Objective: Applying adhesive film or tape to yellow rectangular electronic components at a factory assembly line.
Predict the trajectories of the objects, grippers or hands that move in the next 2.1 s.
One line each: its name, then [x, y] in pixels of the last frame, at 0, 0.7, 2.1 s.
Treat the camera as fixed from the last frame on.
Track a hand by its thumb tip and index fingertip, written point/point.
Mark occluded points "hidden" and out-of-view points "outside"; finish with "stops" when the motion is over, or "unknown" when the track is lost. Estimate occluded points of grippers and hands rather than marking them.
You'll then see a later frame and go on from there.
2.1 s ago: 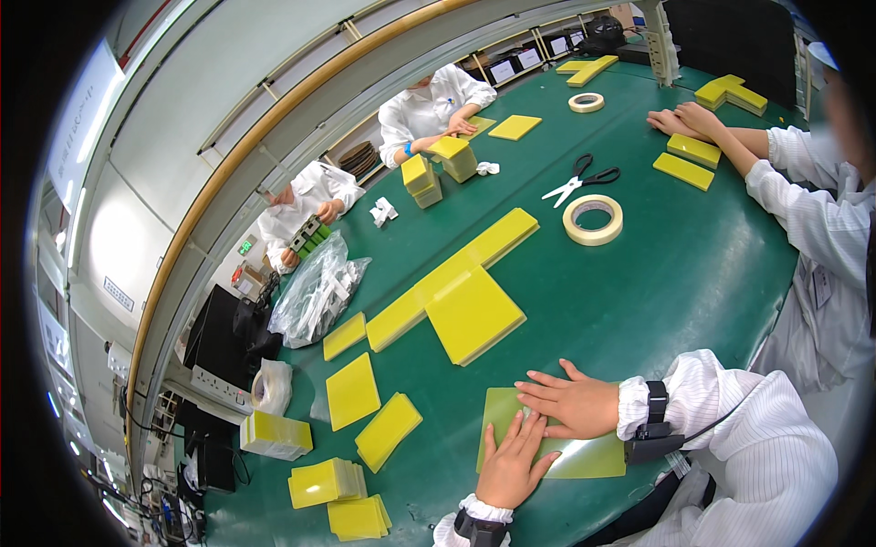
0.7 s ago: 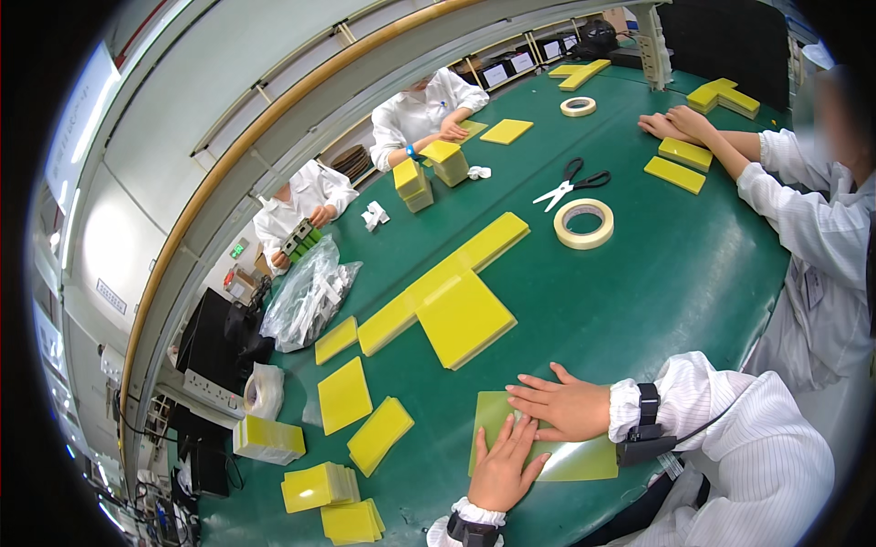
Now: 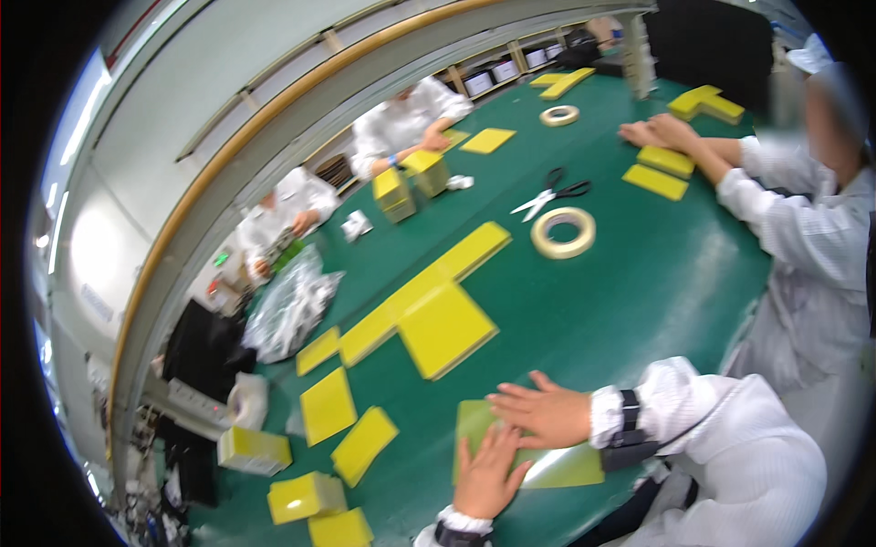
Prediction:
left hand: [529, 465]/[516, 430] [491, 447]/[467, 414] unknown
right hand: [517, 443]/[497, 408] [473, 434]/[453, 403] [476, 439]/[455, 409]

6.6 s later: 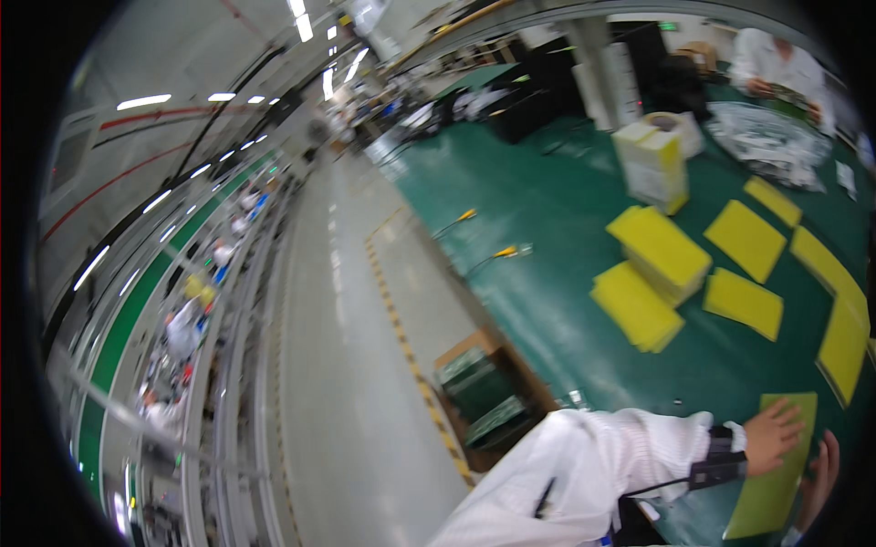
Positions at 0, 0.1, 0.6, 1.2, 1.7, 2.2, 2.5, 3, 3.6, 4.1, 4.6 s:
large translucent yellow sheet with taped seam: [772, 468] [766, 463] [775, 461] [776, 461] [776, 461] [776, 461] [765, 455] [772, 447] [761, 454] stops
left hand: [772, 469]/[793, 439] [766, 464]/[786, 436] [757, 454]/[779, 430] [755, 449]/[778, 427] [754, 449]/[775, 423] [753, 446]/[778, 399] [759, 427]/[781, 372] [765, 422]/[785, 369] [754, 438]/[779, 407] [753, 436]/[778, 410] unknown
right hand: [821, 455]/[821, 439] [815, 451]/[818, 435] [797, 449]/[794, 440] [807, 441]/[800, 433] [816, 439]/[810, 428] [799, 448]/[793, 436] [803, 445]/[795, 435] [823, 439]/[815, 418] [771, 442]/[762, 426] stops

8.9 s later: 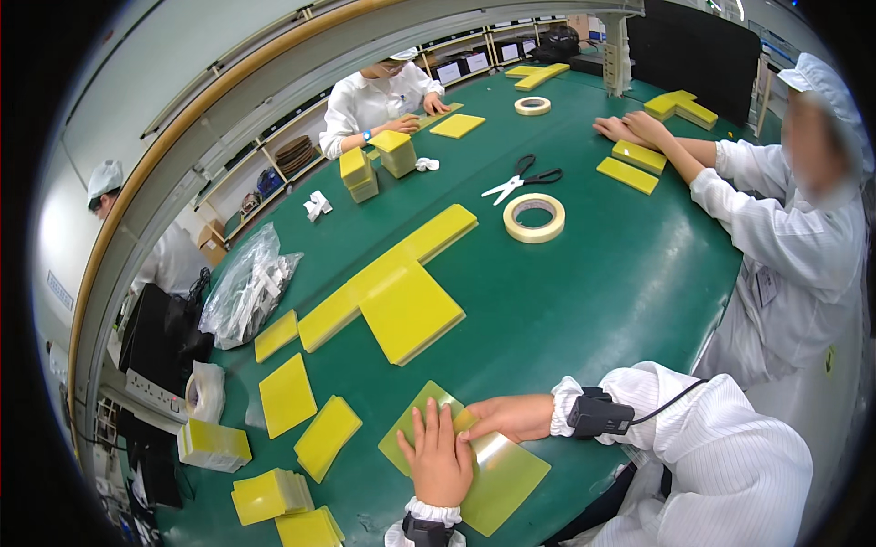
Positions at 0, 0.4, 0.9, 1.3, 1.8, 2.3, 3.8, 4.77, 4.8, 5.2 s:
large translucent yellow sheet with taped seam: [464, 457] [466, 459] [465, 457] [463, 458] [466, 458] [469, 455] [510, 411] [516, 403] stops
narrow translucent yellow sheet: [327, 436] [327, 436] [327, 436] [327, 436] [327, 436] [327, 436] [330, 428] [410, 430] [409, 427] [413, 435]
left hand: [462, 439]/[445, 409] [458, 441]/[442, 410] [462, 439]/[445, 409] [461, 439]/[442, 410] [471, 433]/[453, 401] [477, 429]/[463, 398] [357, 440]/[303, 416] [464, 447]/[428, 404] [460, 444]/[426, 400] [470, 447]/[444, 402]
right hand: [464, 435]/[455, 432] [461, 435]/[457, 432] [462, 436]/[459, 427] [461, 436]/[455, 432] [470, 430]/[458, 429] [475, 426]/[457, 423] [504, 366]/[524, 370] [497, 413]/[473, 364] [492, 410]/[466, 360] [603, 367]/[596, 361]

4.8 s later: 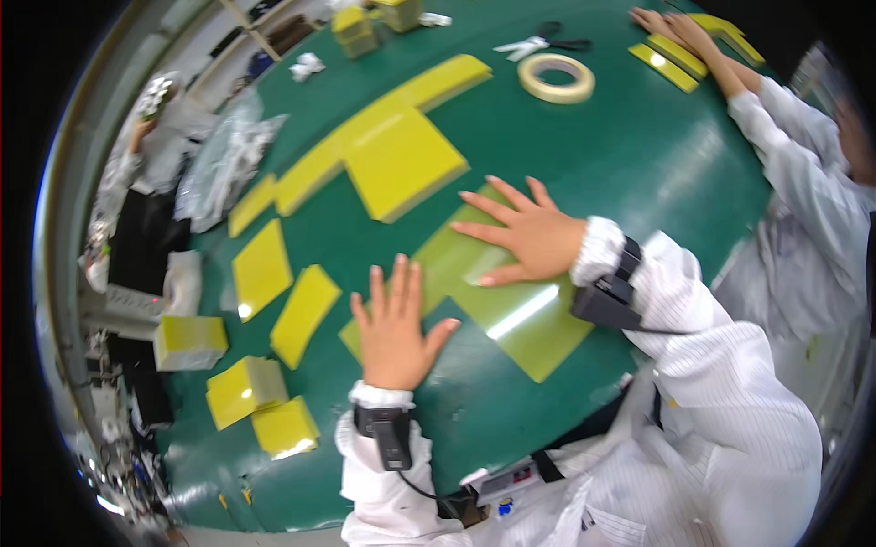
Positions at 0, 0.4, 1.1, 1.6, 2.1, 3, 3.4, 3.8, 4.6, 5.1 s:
narrow translucent yellow sheet: [394, 302] [398, 311] [398, 311] [398, 311] [398, 311] [398, 311] [398, 311] [398, 311] [403, 307] [395, 328]
short strip of clear tape: hidden [649, 369] [635, 356] [658, 320] [592, 260] [325, 301] [366, 296] [383, 293] [428, 229] [419, 254]
left hand: [450, 325]/[415, 271] [461, 329]/[435, 273] [611, 419]/[628, 370] [616, 417]/[630, 369] [572, 375]/[567, 339] [323, 308]/[335, 308] [375, 299]/[374, 302] [395, 295]/[389, 293] [450, 298]/[416, 264] [445, 317]/[406, 280]
right hand: [489, 287]/[464, 226] [629, 253]/[619, 246] [646, 358]/[648, 357] [675, 296]/[670, 299] [612, 244]/[599, 243] [431, 291]/[412, 279] [384, 294]/[374, 269] [403, 289]/[400, 276] [481, 296]/[448, 230] [474, 320]/[439, 253]

